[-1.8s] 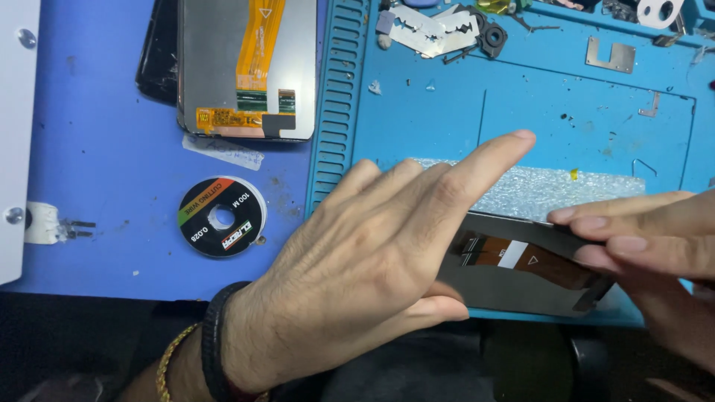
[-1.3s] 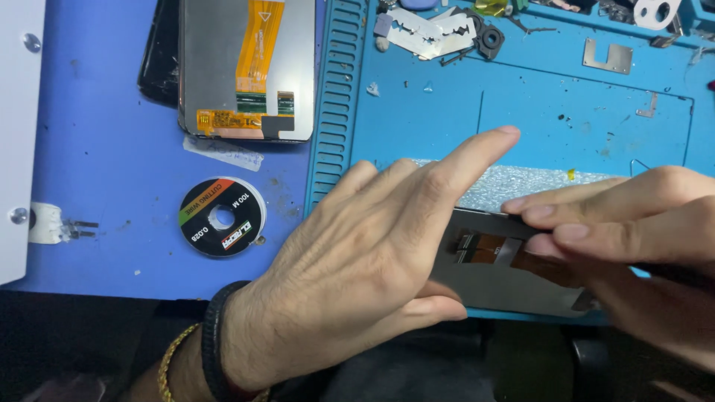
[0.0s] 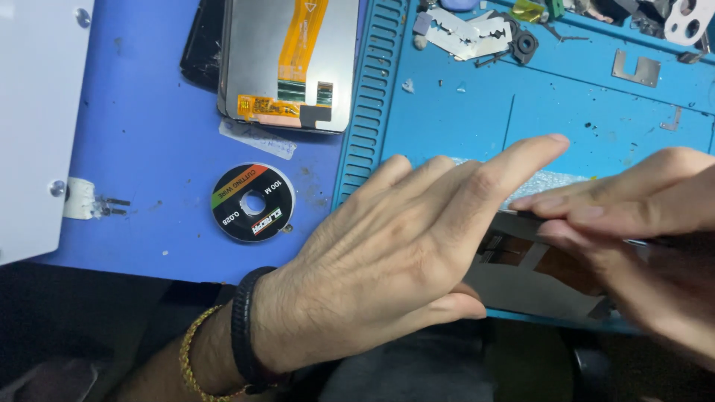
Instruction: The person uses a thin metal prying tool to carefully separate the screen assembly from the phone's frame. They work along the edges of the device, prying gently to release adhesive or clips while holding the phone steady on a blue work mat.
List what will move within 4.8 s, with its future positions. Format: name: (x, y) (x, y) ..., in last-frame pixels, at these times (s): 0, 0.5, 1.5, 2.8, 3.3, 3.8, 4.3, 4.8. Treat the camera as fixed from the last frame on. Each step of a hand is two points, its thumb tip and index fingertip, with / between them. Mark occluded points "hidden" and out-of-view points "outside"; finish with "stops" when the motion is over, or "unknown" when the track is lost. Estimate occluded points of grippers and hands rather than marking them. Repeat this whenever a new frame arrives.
phone screen assembly with brown flex cable: (525, 265) (529, 266) (533, 265) (534, 273) (538, 274) (564, 283) outside (678, 276)
black curved-tip tweezers: hidden (665, 254) hidden hidden hidden outside outside outside
left hand: (479, 322)/(548, 152) (473, 322)/(546, 152) (478, 311)/(541, 148) (480, 322)/(555, 155) (479, 326)/(561, 153) (519, 266)/(557, 209) (643, 269)/(696, 132) (583, 255)/(602, 144)

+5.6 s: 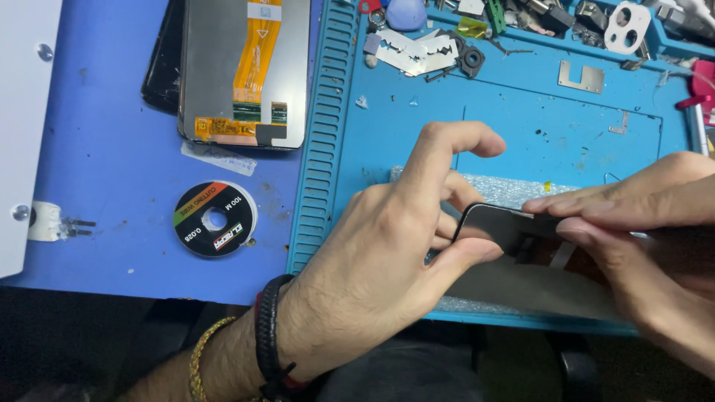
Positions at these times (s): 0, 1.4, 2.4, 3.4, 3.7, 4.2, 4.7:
phone screen assembly with brown flex cable: (556, 266) (557, 269) (549, 278) (552, 280) (550, 283) (553, 282) (566, 280)
black curved-tip tweezers: (642, 232) (632, 222) (616, 242) (620, 228) (619, 230) (611, 229) (650, 234)
left hand: (495, 256)/(489, 155) (497, 260)/(478, 170) (499, 257)/(482, 171) (497, 263)/(479, 168) (499, 260)/(478, 172) stops
right hand: (569, 219)/(558, 220) (555, 208)/(552, 226) (549, 227)/(553, 225) (539, 204)/(533, 238) (543, 214)/(547, 220) (523, 224)/(567, 217) (561, 234)/(601, 218)

